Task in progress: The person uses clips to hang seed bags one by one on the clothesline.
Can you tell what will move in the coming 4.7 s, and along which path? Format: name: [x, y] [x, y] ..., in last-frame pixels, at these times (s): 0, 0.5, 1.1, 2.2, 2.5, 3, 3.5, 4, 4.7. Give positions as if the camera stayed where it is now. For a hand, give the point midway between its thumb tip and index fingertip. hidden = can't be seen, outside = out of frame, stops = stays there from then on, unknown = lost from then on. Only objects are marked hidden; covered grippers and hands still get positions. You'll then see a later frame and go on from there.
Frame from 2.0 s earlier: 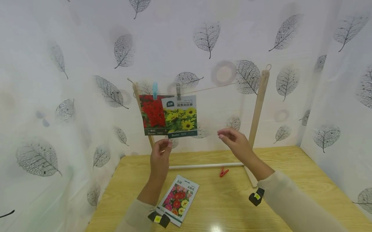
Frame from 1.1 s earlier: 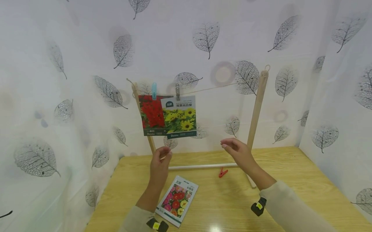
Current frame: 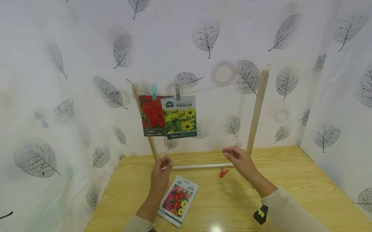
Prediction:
left hand: [170, 160] [171, 165] [171, 169] [172, 179] [174, 182] [173, 186] [176, 190] stops
right hand: [223, 152] [224, 158] [224, 162] [226, 168] [228, 170] [228, 172] [226, 173] [224, 173] [226, 176]

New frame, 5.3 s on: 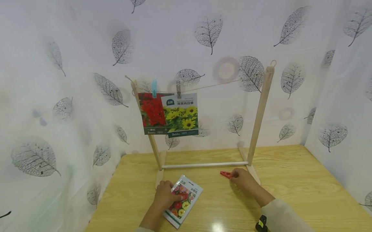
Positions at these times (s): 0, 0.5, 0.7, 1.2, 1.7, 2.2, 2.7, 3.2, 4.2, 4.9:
white seed packet with multicolored flowers: [182, 200] [183, 200] [183, 201] [183, 201] [182, 200] [181, 198] [181, 195] [182, 193] [184, 186] [186, 184]
left hand: [178, 194] [178, 194] [178, 193] [177, 193] [177, 192] [177, 190] [175, 185] [175, 181] [176, 175] [177, 173]

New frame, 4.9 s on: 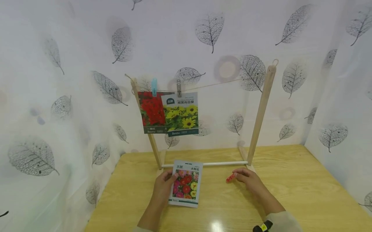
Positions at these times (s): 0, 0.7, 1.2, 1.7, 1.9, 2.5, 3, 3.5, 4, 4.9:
white seed packet with multicolored flowers: [186, 184] [189, 181] [189, 180] [190, 178] [191, 178] [192, 177] [193, 177] [192, 176] [192, 175] [191, 171]
red clothespin: [231, 178] [233, 177] [233, 175] [234, 174] [234, 173] [236, 169] [237, 167] [237, 165] [237, 163] [237, 158]
left hand: [177, 173] [180, 171] [181, 169] [181, 168] [181, 167] [183, 166] [183, 166] [183, 165] [183, 164] [181, 162]
right hand: [234, 173] [235, 172] [236, 173] [237, 171] [237, 170] [240, 166] [240, 165] [241, 163] [241, 160] [242, 155]

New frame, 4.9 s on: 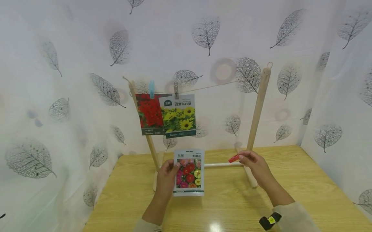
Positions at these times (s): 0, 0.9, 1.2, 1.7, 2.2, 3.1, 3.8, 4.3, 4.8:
white seed packet with multicolored flowers: [189, 172] [189, 170] [190, 169] [190, 168] [191, 168] [192, 167] [194, 167] [194, 164] [195, 162]
red clothespin: [234, 159] [234, 153] [235, 151] [235, 148] [235, 145] [234, 141] [233, 137] [234, 133] [233, 128]
left hand: [179, 163] [179, 161] [180, 160] [180, 158] [181, 158] [181, 158] [184, 157] [184, 155] [185, 153]
right hand: [239, 156] [239, 151] [240, 149] [240, 145] [241, 141] [240, 136] [239, 133] [239, 129] [238, 126]

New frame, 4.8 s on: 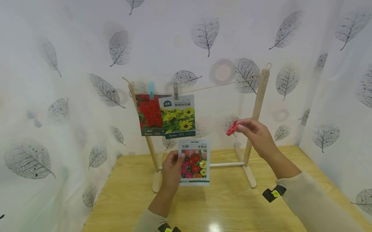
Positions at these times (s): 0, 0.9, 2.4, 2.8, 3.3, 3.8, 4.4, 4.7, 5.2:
white seed packet with multicolored flowers: [194, 162] [194, 159] [194, 151] [195, 149] [197, 147] [197, 144] [198, 141] [199, 140] [201, 138]
red clothespin: [232, 129] [230, 121] [227, 107] [227, 101] [225, 96] [220, 91] [214, 85] [213, 82] [211, 80]
left hand: [184, 153] [184, 151] [184, 142] [185, 141] [187, 139] [187, 136] [188, 132] stops
right hand: [237, 126] [235, 118] [232, 104] [232, 98] [229, 92] [223, 86] [217, 80] [216, 77] [215, 76]

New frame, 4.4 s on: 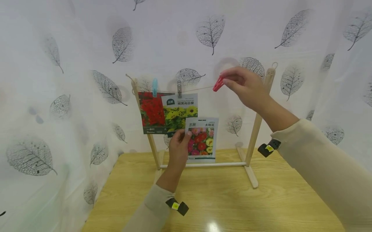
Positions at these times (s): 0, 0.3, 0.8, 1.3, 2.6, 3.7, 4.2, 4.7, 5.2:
white seed packet with multicolored flowers: [201, 140] [202, 140] [204, 137] [205, 135] [207, 132] [209, 126] [211, 124] [211, 120] [210, 117]
red clothespin: [219, 84] [218, 81] [216, 79] [214, 79] [213, 89] [213, 93] [213, 94] [213, 93] [212, 91]
left hand: [191, 131] [192, 131] [192, 130] [192, 128] [195, 124] [196, 119] [197, 117] stops
right hand: [222, 79] [221, 76] [219, 74] [218, 74] [215, 82] [214, 87] [213, 88] [212, 87] [212, 85]

